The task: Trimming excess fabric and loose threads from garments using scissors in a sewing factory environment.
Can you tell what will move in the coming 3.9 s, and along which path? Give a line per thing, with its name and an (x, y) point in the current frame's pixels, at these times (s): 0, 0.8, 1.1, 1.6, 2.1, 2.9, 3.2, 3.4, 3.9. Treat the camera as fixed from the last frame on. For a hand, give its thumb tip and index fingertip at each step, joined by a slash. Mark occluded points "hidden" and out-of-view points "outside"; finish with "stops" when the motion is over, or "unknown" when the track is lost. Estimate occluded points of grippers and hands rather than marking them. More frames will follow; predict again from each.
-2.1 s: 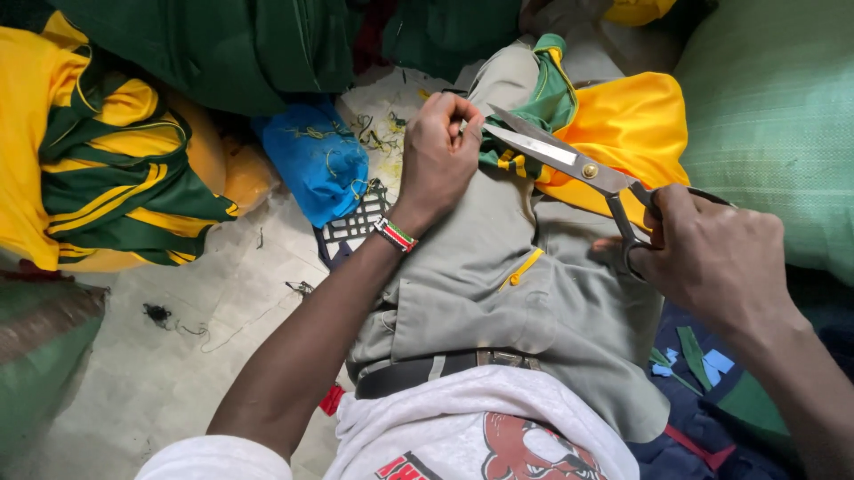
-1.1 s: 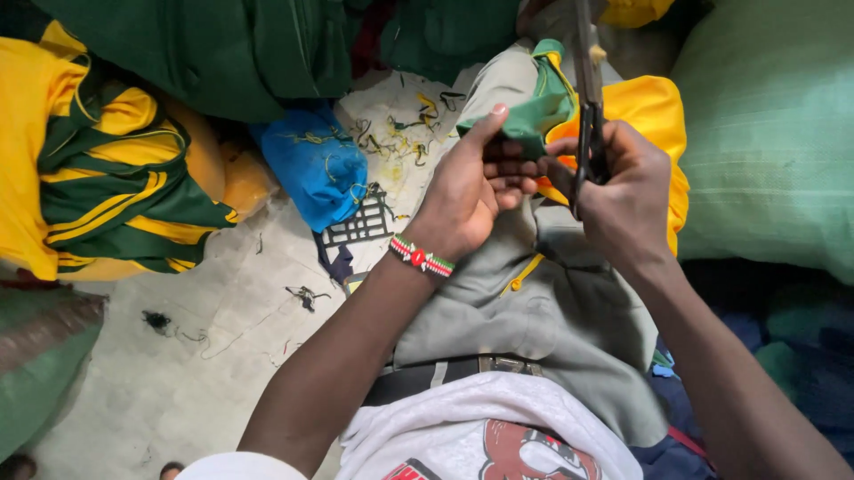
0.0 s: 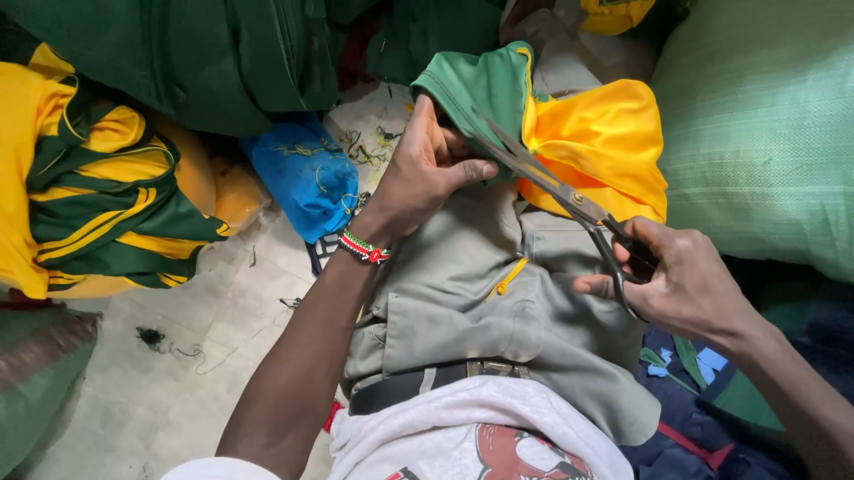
large metal scissors with black handles: (576, 201) (553, 208) (541, 201) (537, 199) (552, 193) (561, 185) (554, 188) stops
left hand: (492, 175)/(471, 110) (472, 175)/(451, 89) (482, 182)/(459, 94) (483, 188)/(466, 118) (475, 144)/(473, 79) (514, 174)/(499, 112) (507, 180)/(490, 122) (504, 178)/(483, 128) (499, 187)/(476, 145)
right hand: (578, 297)/(629, 277) (563, 306)/(622, 284) (543, 298)/(597, 274) (541, 305)/(595, 276) (550, 287)/(597, 272) (552, 292)/(610, 274) (545, 291)/(601, 269) stops

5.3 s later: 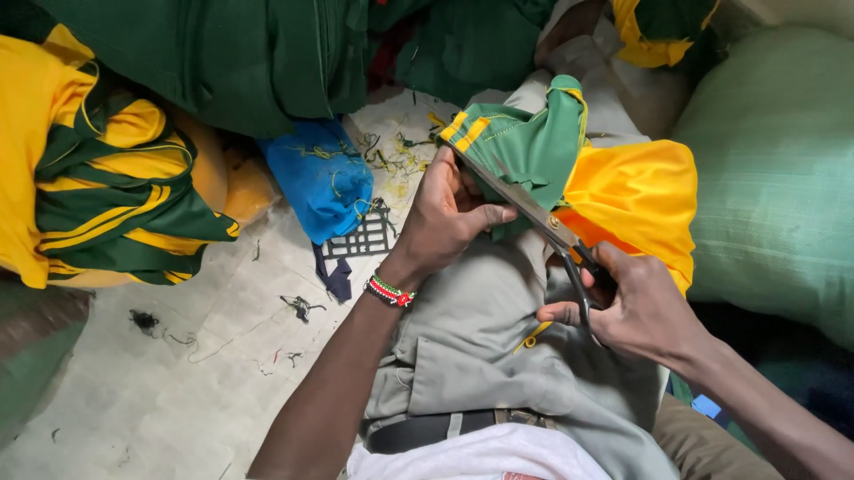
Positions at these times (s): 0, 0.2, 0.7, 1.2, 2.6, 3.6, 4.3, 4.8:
large metal scissors with black handles: (551, 227) (544, 223) (539, 217) (550, 204) (566, 218) (583, 216) (593, 223) (609, 236)
yellow and green jersey: (594, 180) (587, 177) (585, 169) (581, 152) (587, 136) (592, 142) (593, 149) (605, 148)
left hand: (508, 216)/(492, 164) (499, 213)/(480, 167) (497, 206)/(478, 161) (482, 143)/(490, 119) (514, 151)/(509, 113) (540, 183)/(532, 143) (524, 168)/(536, 138) (560, 189)/(552, 156)
right hand: (543, 321)/(595, 298) (538, 321)/(592, 293) (533, 317)/(585, 293) (554, 293)/(595, 274) (563, 305)/(604, 281) (581, 301)/(630, 278) (589, 303)/(637, 287) (595, 319)/(648, 290)

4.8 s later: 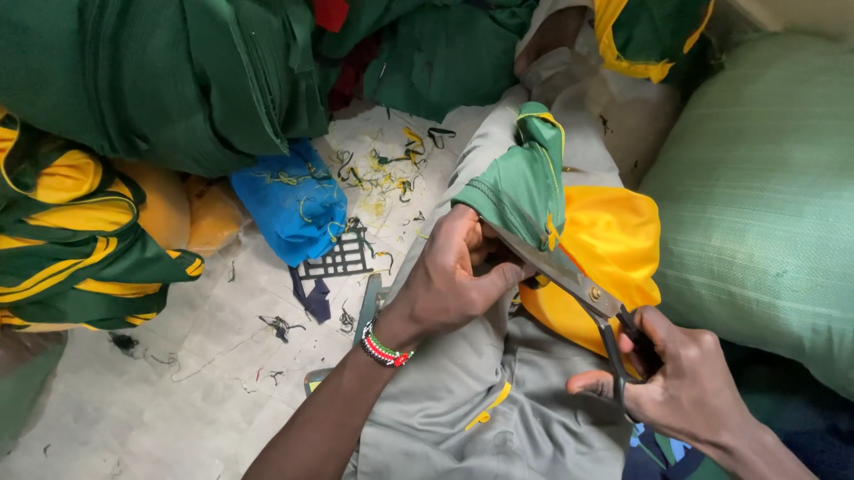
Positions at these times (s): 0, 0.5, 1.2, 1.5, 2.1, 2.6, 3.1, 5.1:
large metal scissors with black handles: (594, 295) (639, 325) (567, 312) (565, 309) (567, 312) (557, 312) (554, 301) (657, 256)
yellow and green jersey: (576, 227) (624, 278) (579, 253) (579, 251) (580, 252) (581, 248) (580, 248) (573, 219)
left hand: (525, 272)/(518, 231) (562, 314)/(577, 246) (491, 291)/(487, 229) (496, 305)/(480, 254) (499, 313)/(487, 252) (495, 312)/(472, 275) (492, 321)/(480, 282) outside
right hand: (574, 392)/(634, 360) (587, 425)/(666, 397) (545, 407)/(598, 374) (548, 416)/(604, 378) (556, 414)/(614, 398) (547, 421)/(605, 396) (539, 413)/(600, 383) (608, 319)/(647, 332)

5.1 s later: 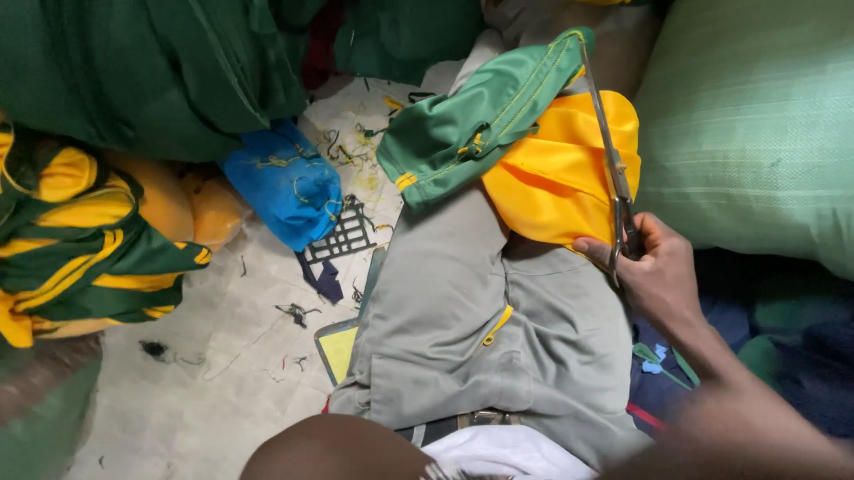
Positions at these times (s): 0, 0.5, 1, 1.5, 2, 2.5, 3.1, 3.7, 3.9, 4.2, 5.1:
large metal scissors with black handles: (617, 173) (675, 141) (785, 117) (706, 148) (747, 213) (647, 175) (628, 168) (628, 176) (641, 182) (648, 182) (609, 175)
yellow and green jersey: (534, 153) (522, 156) (544, 159) (503, 168) (539, 237) (551, 236) (550, 231) (540, 229) (542, 234) (546, 246) (548, 254)
left hand: (778, 376)/(829, 285) (332, 105)/(321, 142) (442, 100)/(442, 106) (346, 152)/(355, 154) (388, 173)/(400, 139) (504, 141)/(496, 144) (540, 150)/(540, 133) (503, 120)/(501, 136) (493, 124)/(495, 138) (486, 142)/(485, 140) (498, 158)/(504, 158)
right hand: (580, 243)/(620, 250) (622, 206)/(651, 229) (726, 193)/(749, 192) (659, 246)/(674, 232) (708, 298)/(725, 296) (632, 240)/(665, 251) (621, 235)/(646, 240) (615, 240)/(647, 247) (620, 256)/(662, 255) (657, 261)/(737, 247) (658, 241)/(733, 230)

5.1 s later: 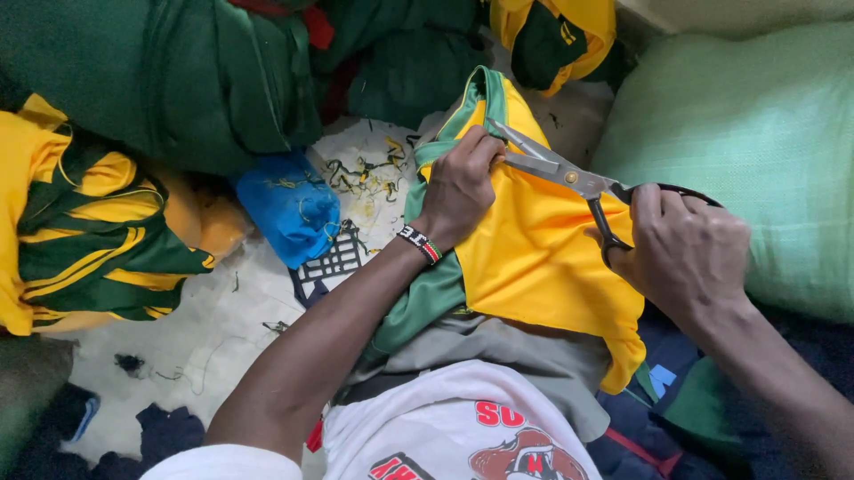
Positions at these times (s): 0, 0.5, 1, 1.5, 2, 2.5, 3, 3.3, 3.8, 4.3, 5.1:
large metal scissors with black handles: (572, 177) (617, 214) (680, 236) (684, 245) (523, 70) (550, 94) (572, 156) (588, 203) (552, 155) (510, 121) (510, 119)
yellow and green jersey: (527, 247) (527, 244) (547, 232) (566, 245) (553, 240) (552, 237) (553, 235) (556, 237) (551, 233) (549, 237) (551, 229)
left hand: (495, 154)/(499, 154) (388, 168)/(382, 137) (453, 225)/(451, 220) (505, 173)/(507, 169) (482, 123)/(484, 122) (441, 124)/(453, 125) (477, 146)/(481, 139) (470, 151)/(477, 152) (420, 142)/(431, 109) (453, 191)/(457, 172) (471, 210)/(450, 140)
right hand: (608, 227)/(658, 215) (597, 288)/(657, 284) (660, 298)/(668, 292) (660, 303)/(692, 315) (504, 136)/(527, 145) (516, 136)/(542, 164) (566, 218)/(603, 216) (613, 259)/(641, 250) (557, 217)/(584, 215) (499, 213)/(525, 198) (480, 201)/(504, 196)

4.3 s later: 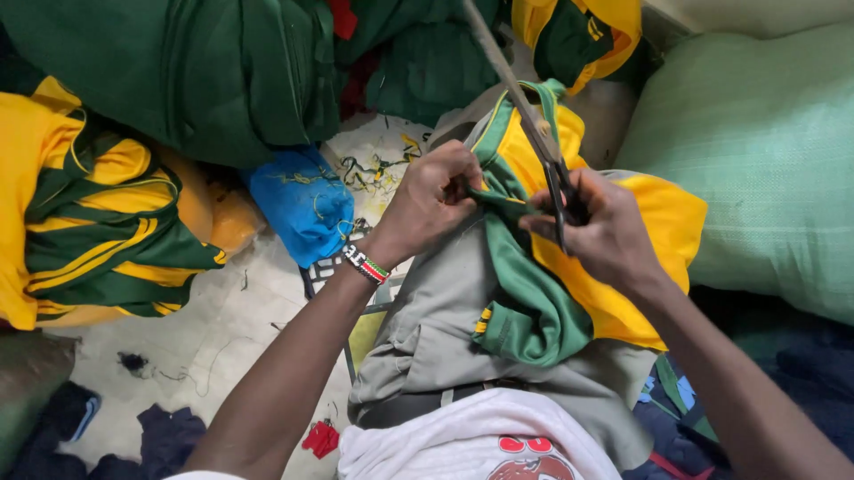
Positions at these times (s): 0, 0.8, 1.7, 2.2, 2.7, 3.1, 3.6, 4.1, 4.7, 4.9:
large metal scissors with black handles: (539, 131) (539, 129) (531, 118) (528, 118) (530, 120) (536, 141) (608, 161) (629, 223) (583, 217) (582, 215)
left hand: (475, 201)/(481, 182) (495, 223)/(475, 149) (447, 171)/(442, 186) (459, 176)/(463, 168) (421, 156)/(423, 165) (410, 159)/(410, 157) (530, 198)/(519, 160) (491, 193)/(502, 194) (449, 184)/(458, 180) (448, 184)/(459, 180)
right hand: (523, 227)/(551, 212) (504, 213)/(529, 209) (500, 197)/(523, 198) (499, 197)/(522, 198) (496, 196)/(521, 199) (535, 221)/(574, 208) (608, 243)/(645, 235) (632, 285)/(671, 273) (624, 246)/(662, 246) (624, 239)/(665, 249)

